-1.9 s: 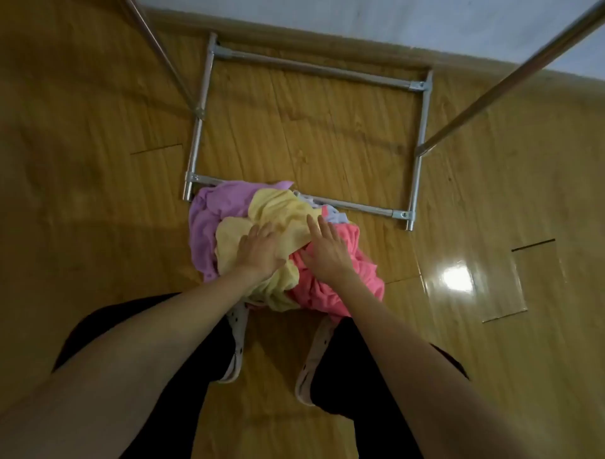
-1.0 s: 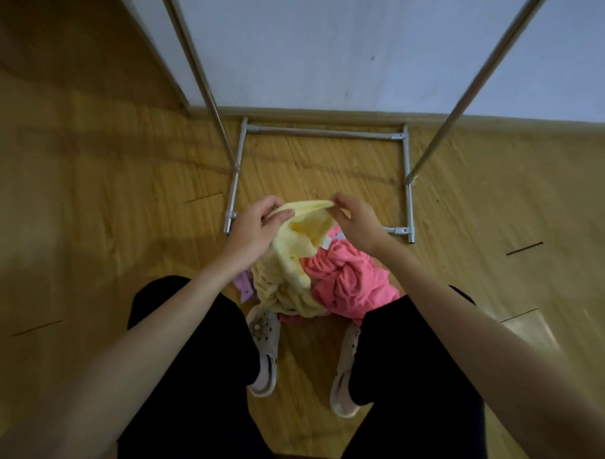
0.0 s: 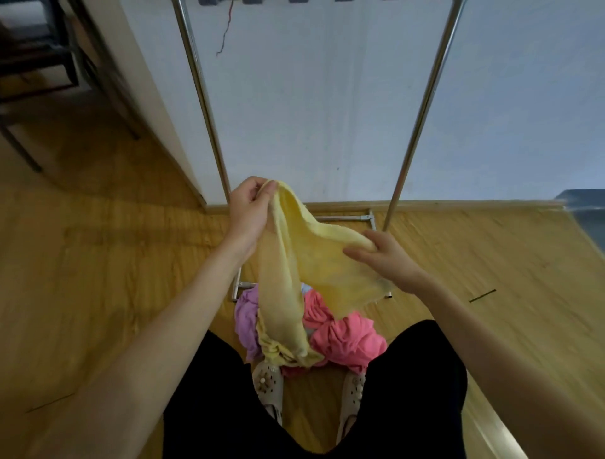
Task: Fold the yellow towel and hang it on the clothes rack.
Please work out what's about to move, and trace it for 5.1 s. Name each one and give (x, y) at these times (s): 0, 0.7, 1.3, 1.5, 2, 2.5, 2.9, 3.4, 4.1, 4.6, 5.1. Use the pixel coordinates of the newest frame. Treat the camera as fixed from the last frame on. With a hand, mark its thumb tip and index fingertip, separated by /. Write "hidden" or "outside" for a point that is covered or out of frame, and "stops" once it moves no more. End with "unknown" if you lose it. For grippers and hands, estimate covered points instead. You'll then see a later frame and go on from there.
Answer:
plain yellow towel: (307, 265) (320, 256) (317, 248) (323, 246) (320, 241) (310, 221) (297, 233) (297, 243) (293, 230) (308, 218) (334, 227)
left hand: (273, 183)/(275, 188) (317, 263)/(323, 227) (338, 249)/(321, 232) (318, 224)/(320, 224) (280, 181)/(288, 175) (265, 152)/(268, 149) (267, 147)/(268, 142) (275, 143)/(274, 140) (251, 154)/(251, 153) (254, 125)/(242, 135) (305, 144)/(322, 122)
right hand: (343, 250)/(351, 252) (345, 164)/(348, 171) (353, 174)/(346, 179) (367, 166)/(367, 170) (365, 206)/(365, 190) (367, 192)/(362, 185) (338, 235)/(324, 231) (288, 213)/(310, 217) (344, 205)/(345, 199) (373, 141)/(368, 131) (401, 117)/(397, 118)

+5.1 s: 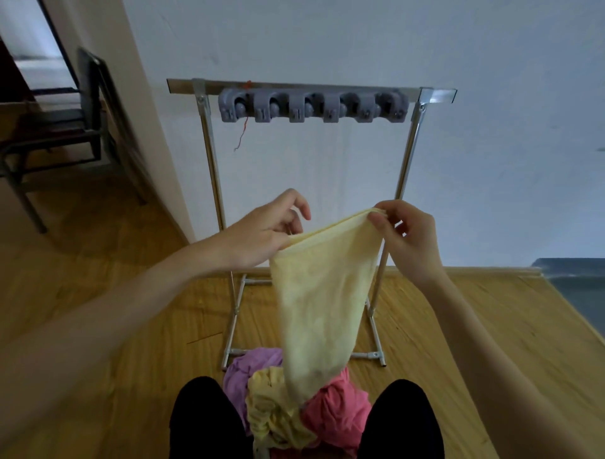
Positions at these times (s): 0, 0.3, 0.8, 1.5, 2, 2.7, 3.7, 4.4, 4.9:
plain yellow towel: (323, 298) (325, 312) (335, 317) (322, 311) (318, 312) (319, 287) (318, 321) (309, 330) (335, 294)
left hand: (301, 235)/(313, 220) (295, 278)/(326, 289) (321, 277)/(325, 285) (349, 251)/(339, 249) (354, 219)/(337, 219) (322, 214)/(319, 177) (313, 305)/(304, 313) (334, 295)/(327, 301) (313, 282)/(321, 266)
right hand: (372, 214)/(369, 215) (359, 225)/(356, 225) (364, 232)/(362, 233) (350, 237)/(351, 231) (358, 217)/(348, 212) (346, 206)/(340, 193) (394, 294)/(401, 284) (341, 321)/(326, 310) (374, 277)/(377, 279)

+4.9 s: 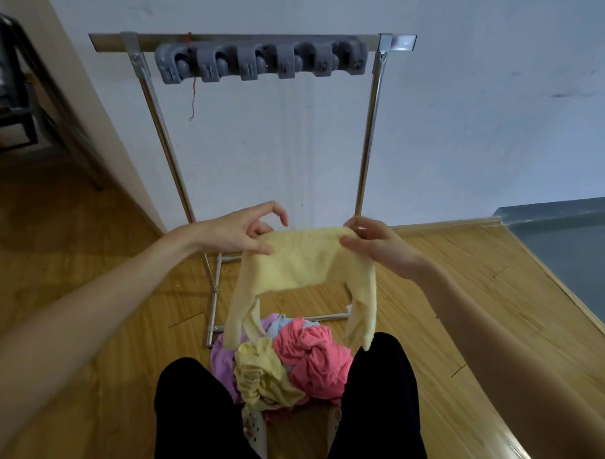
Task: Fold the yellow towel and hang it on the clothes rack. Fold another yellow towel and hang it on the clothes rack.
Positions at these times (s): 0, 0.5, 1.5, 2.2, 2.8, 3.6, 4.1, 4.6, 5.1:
plain yellow towel: (302, 260) (341, 150) (383, 85) (368, 129) (356, 131) (349, 132) stops
left hand: (279, 250)/(286, 233) (302, 157)/(310, 137) (341, 69)/(356, 31) (346, 109)/(365, 77) (340, 178)/(328, 174) (317, 229)/(316, 219) (252, 316)/(248, 308) (239, 352)/(237, 353) (244, 370)/(252, 359)
right hand: (341, 239)/(343, 241) (368, 158)/(346, 160) (404, 77)/(390, 63) (380, 118)/(365, 103) (360, 149)/(365, 142) (350, 201)/(352, 192) (306, 319)/(304, 305) (278, 360)/(272, 350) (264, 373)/(262, 361)

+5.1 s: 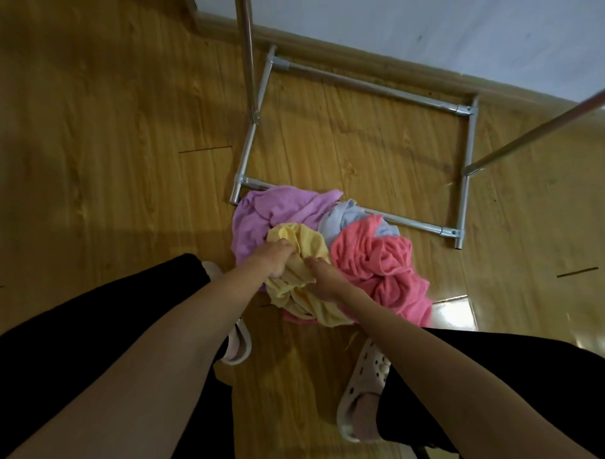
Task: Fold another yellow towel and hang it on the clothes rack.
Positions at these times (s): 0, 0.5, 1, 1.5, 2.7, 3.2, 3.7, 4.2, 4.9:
yellow towel with stripes: (301, 274) (305, 281) (377, 391) hidden hidden hidden hidden hidden hidden
left hand: (280, 267)/(294, 252) (257, 271)/(261, 265) (399, 289)/(366, 293) unknown
right hand: (308, 285)/(308, 262) (340, 294)/(343, 292) (468, 392)/(461, 369) unknown

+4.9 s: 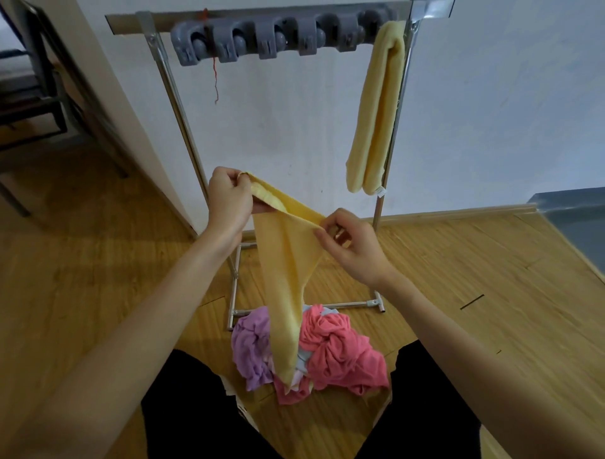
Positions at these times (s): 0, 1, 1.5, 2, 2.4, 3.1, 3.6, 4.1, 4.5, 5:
yellow towel with stripes: (285, 265) (308, 268) (306, 283) (310, 278) (302, 280) (305, 261) (304, 250) (321, 254) (304, 283) (294, 273)
left hand: (241, 174)/(248, 175) (282, 197)/(309, 182) (268, 239)/(301, 240) (310, 213)/(306, 215) (318, 192)/(311, 193) (331, 164)/(316, 165) (296, 236)/(274, 195) (307, 295)/(305, 284) (305, 249)/(298, 258) (322, 223)/(322, 232)
right hand: (317, 229)/(322, 235) (342, 173)/(336, 171) (328, 186)/(320, 186) (333, 182)/(327, 181) (322, 180)/(316, 181) (331, 167)/(324, 159) (324, 167)/(313, 160) (380, 172)/(380, 168) (367, 267)/(368, 261) (330, 257)/(309, 231)

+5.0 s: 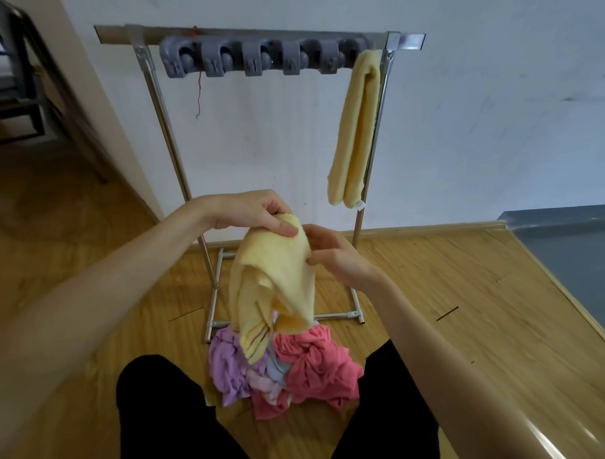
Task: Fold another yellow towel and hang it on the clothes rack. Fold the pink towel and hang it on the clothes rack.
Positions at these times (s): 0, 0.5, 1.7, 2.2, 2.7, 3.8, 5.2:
yellow towel with stripes: (272, 279) (310, 248) (388, 50) (379, 69) (357, 95) (376, 61) (343, 161)
left hand: (300, 231)/(301, 240) (293, 237)/(298, 221) (343, 19)/(361, 19) (340, 79)/(355, 74) (346, 101)/(356, 83) (344, 87)/(363, 52) (324, 204)/(327, 189)
right hand: (308, 265)/(289, 239) (348, 231)/(352, 234) (447, 40)/(432, 36) (425, 83)/(407, 78) (393, 119)/(388, 117) (414, 80)/(404, 56) (360, 206)/(360, 202)

